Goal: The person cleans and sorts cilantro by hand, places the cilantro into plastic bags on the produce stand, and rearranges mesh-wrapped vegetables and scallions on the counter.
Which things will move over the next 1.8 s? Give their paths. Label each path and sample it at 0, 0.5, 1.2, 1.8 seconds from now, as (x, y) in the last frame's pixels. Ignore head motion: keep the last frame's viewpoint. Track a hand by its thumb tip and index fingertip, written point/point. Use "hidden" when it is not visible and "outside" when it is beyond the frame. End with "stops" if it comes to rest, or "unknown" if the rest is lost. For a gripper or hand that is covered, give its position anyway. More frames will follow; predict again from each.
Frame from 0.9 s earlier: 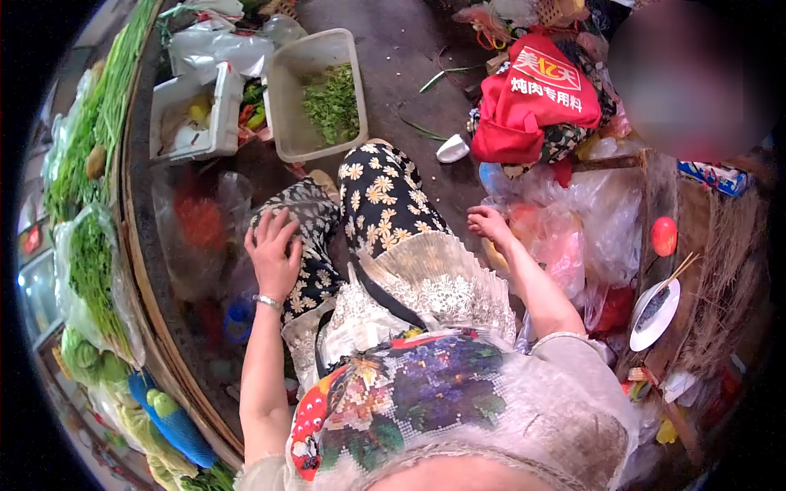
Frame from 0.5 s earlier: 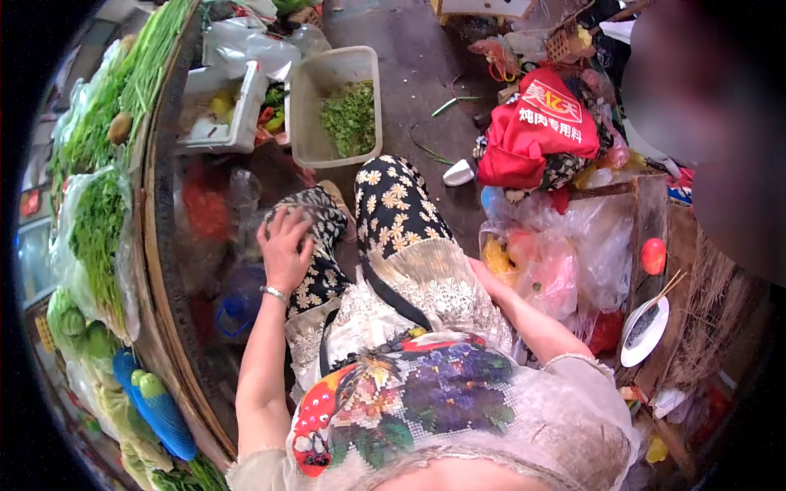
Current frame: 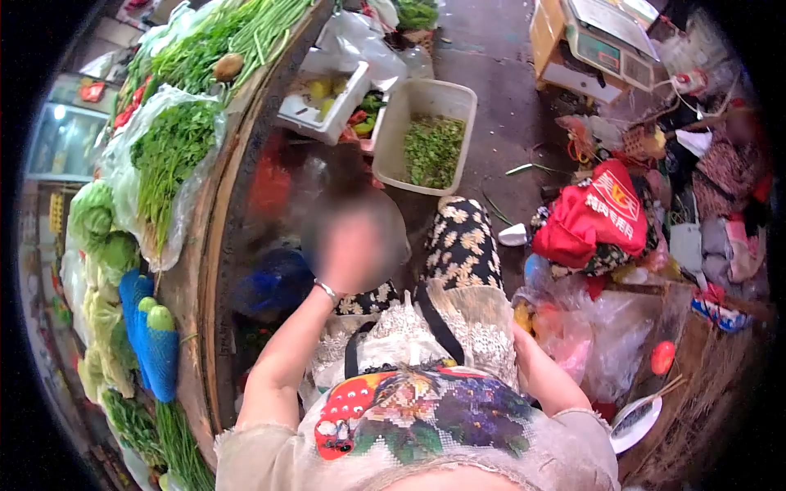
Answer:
left hand: (378, 248)/(379, 230) (383, 209)/(386, 197) (352, 198)/(371, 191) (406, 185)/(411, 180)
right hand: (475, 314)/(470, 308) (473, 306)/(470, 305) (479, 262)/(476, 263) (511, 197)/(506, 202)

